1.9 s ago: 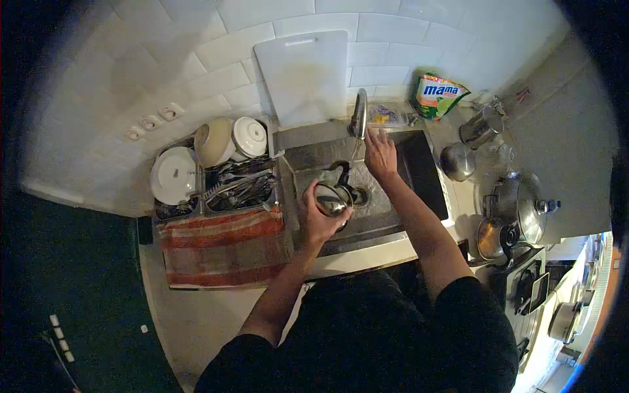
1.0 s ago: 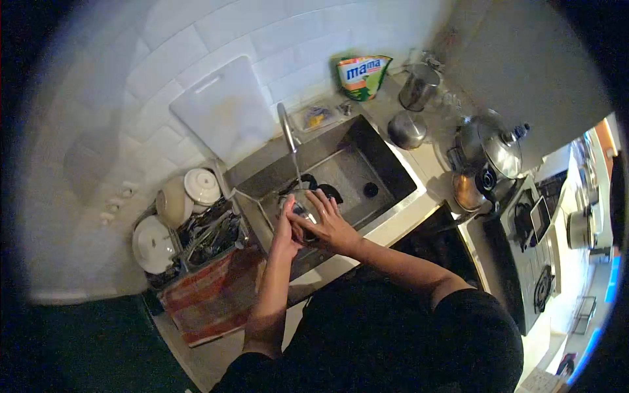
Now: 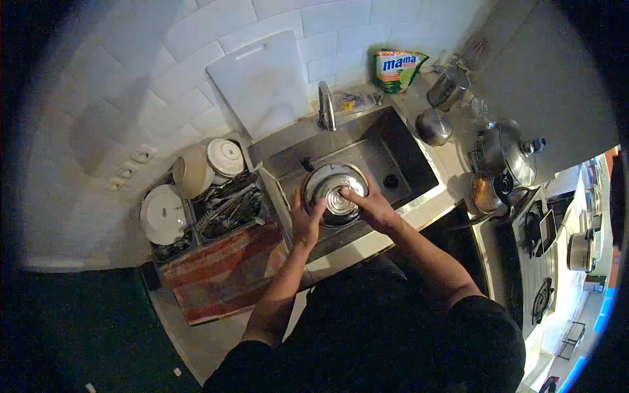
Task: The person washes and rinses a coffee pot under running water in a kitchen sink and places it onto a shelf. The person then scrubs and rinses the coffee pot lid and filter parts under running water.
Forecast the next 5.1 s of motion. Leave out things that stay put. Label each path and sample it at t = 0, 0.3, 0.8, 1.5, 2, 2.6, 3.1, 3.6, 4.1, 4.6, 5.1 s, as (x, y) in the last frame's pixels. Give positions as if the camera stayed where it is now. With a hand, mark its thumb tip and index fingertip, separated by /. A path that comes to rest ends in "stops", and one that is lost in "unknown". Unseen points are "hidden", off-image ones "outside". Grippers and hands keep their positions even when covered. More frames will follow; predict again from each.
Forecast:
glass coffee pot with steel base and black handle: (335, 194) (352, 188) (504, 88) (508, 71) (499, 81) (492, 83) (494, 82) (490, 86) stops
left hand: (324, 200)/(309, 179) (309, 199)/(312, 182) (311, 196)/(311, 186) (332, 198)/(323, 188) (355, 185)/(338, 181) (376, 175)/(357, 169) (372, 183)/(356, 174) (373, 185)/(357, 172) (373, 181)/(359, 172) (443, 159)/(443, 147) (499, 195)/(509, 163)
right hand: (346, 190)/(350, 173) (368, 184)/(368, 170) (508, 114)/(516, 89) (518, 70)/(509, 71) (504, 73)/(496, 82) (498, 76)/(492, 83) (501, 74)/(495, 84) (496, 82)/(492, 89) (505, 83)/(510, 87) (526, 171)/(527, 177) (508, 182)/(511, 186)

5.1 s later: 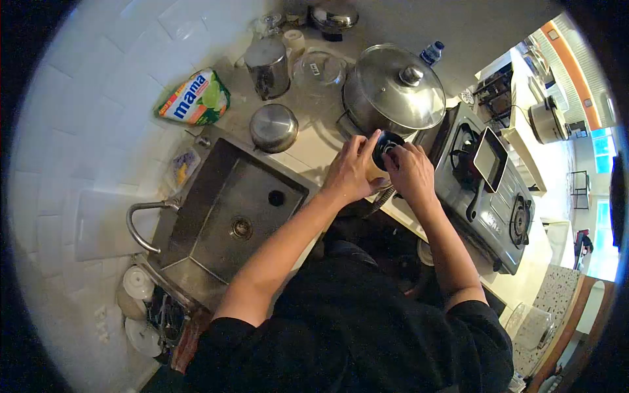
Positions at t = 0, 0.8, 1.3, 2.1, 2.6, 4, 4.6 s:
amber-tinted glass coffee pot with steel base: (378, 165) (372, 164) (379, 153) (362, 169) (298, 210) (242, 249) (247, 238)
black coffee pot lid: (390, 149) (384, 144) (288, 198) (266, 207) (260, 205) stops
left hand: (381, 181)/(376, 130) (384, 189)/(363, 132) (304, 206)/(294, 188) (273, 213)/(252, 198) (250, 237)/(230, 223) (233, 278)/(223, 273) (241, 267)/(250, 252)
right hand: (388, 156)/(397, 157) (389, 163)/(390, 151) (379, 182)/(388, 161) (407, 173)/(400, 189) (321, 200)/(331, 202) (214, 264)/(219, 246) (208, 223)/(212, 223)

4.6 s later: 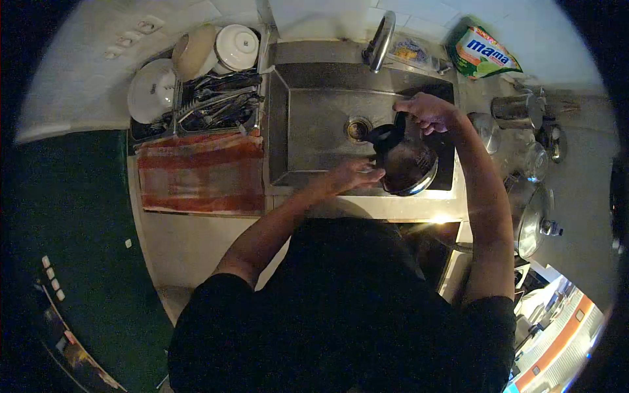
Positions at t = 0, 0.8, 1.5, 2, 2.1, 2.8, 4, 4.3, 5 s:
amber-tinted glass coffee pot with steel base: (405, 161) (399, 160) (348, 138) (325, 134) (322, 133) (319, 128) (349, 123) (346, 133) (356, 119)
left hand: (380, 172)/(378, 166) (389, 142)/(398, 154) (312, 137)/(323, 131) (312, 132)/(298, 124) (322, 124)/(295, 109) (334, 119)/(300, 98) (353, 154)/(356, 95) (355, 161)/(351, 104) (365, 117)/(342, 83)
right hand: (401, 113)/(398, 115) (405, 99)/(404, 110) (400, 113)/(400, 134) (373, 134)/(364, 142) (368, 135)/(352, 142) (357, 139)/(342, 144) (374, 103)/(368, 103) (389, 64)/(384, 67) (365, 101)/(360, 86)

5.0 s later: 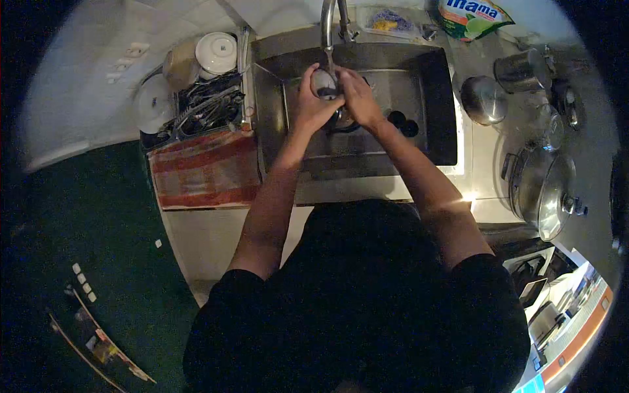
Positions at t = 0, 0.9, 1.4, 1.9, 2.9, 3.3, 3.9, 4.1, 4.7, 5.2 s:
amber-tinted glass coffee pot with steel base: (335, 99) (316, 103) (323, 95) (329, 96) (332, 103) (330, 98) (331, 97) (333, 98) (329, 114) (322, 98)
left hand: (344, 96)/(317, 67) (286, 104)/(308, 92) (292, 95)/(315, 85) (298, 95)/(320, 83) (315, 79)/(334, 82) (302, 91)/(330, 92) (302, 87)/(315, 87) (335, 96)/(316, 68) (308, 89)/(333, 99) (296, 94)/(319, 90)
right hand: (339, 80)/(333, 66) (319, 102)/(322, 92) (319, 89)/(329, 84) (321, 87)/(335, 87) (326, 100)/(334, 94) (319, 95)/(334, 92) (359, 88)/(349, 103) (357, 92)/(347, 105) (335, 107)/(345, 111) (317, 97)/(329, 90)

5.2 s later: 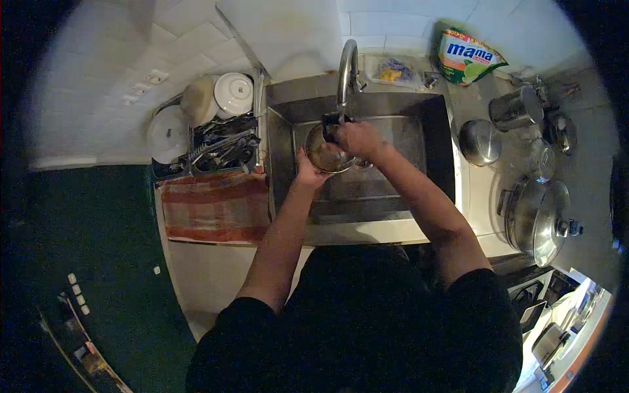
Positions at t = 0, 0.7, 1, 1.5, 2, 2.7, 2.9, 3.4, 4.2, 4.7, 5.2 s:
amber-tinted glass coffee pot with steel base: (331, 146) (339, 141) (337, 143) (356, 140) (355, 147) (339, 142) (336, 143) (333, 167) (318, 176) (326, 173) (334, 165)
yellow sponge: (389, 75) (389, 75) (389, 75) (389, 75) (389, 75) (389, 75) (389, 75) (389, 75) (389, 75) (387, 71) (383, 114)
left hand: (307, 141)/(328, 138) (312, 137)/(337, 134) (309, 139)/(325, 135) (375, 139)/(377, 120) (337, 126)/(351, 132) (326, 133)/(336, 135) (321, 136)/(332, 136) (295, 163)/(309, 161) (280, 173)/(301, 164) (299, 176)/(310, 171) (319, 164)/(314, 161)
right hand: (328, 146)/(338, 139) (347, 136)/(346, 129) (350, 131)/(355, 128) (370, 142)/(363, 146) (364, 150)/(358, 151) (340, 137)/(350, 118) (337, 137)/(350, 120) (367, 108)/(371, 96) (377, 106)/(367, 85) (380, 71)/(383, 68) (380, 118)/(385, 106)

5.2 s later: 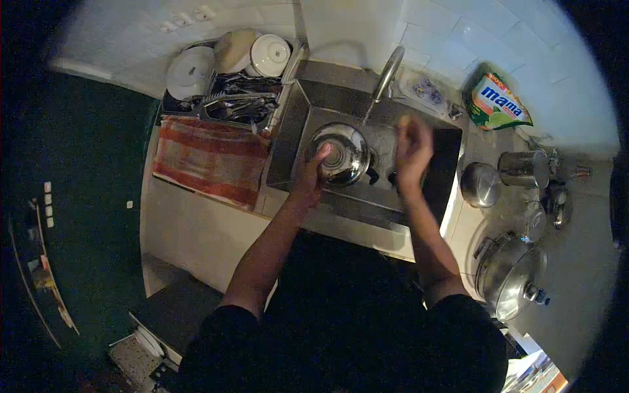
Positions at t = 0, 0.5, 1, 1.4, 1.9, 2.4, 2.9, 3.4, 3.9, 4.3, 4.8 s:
amber-tinted glass coffee pot with steel base: (340, 154) (342, 155) (343, 153) (342, 159) (335, 158) (324, 139) (327, 137) (337, 134) (348, 146) (332, 155) (340, 170)
yellow sponge: (404, 123) (356, 135) (374, 132) (366, 131) (348, 125) (347, 122) (346, 118) (376, 140) (389, 131) hidden hidden
left hand: (327, 147)/(322, 145) (342, 153)/(332, 135) (347, 162)/(327, 128) (330, 134)/(331, 130) (328, 137)/(340, 142) (301, 120)/(331, 123) (305, 118)/(334, 121) (306, 122)/(334, 123) (319, 128)/(347, 134) (318, 127)/(339, 132) (320, 136)/(347, 141)
right hand: (400, 126)/(408, 117) (353, 150)/(353, 128) (374, 131)/(363, 129) (377, 135)/(358, 129) (349, 132)/(352, 124) (323, 165)/(314, 137) (348, 123)/(350, 105) (378, 138)/(367, 130) (382, 132)/(381, 120) (350, 139)/(346, 127) (365, 141)/(354, 130)

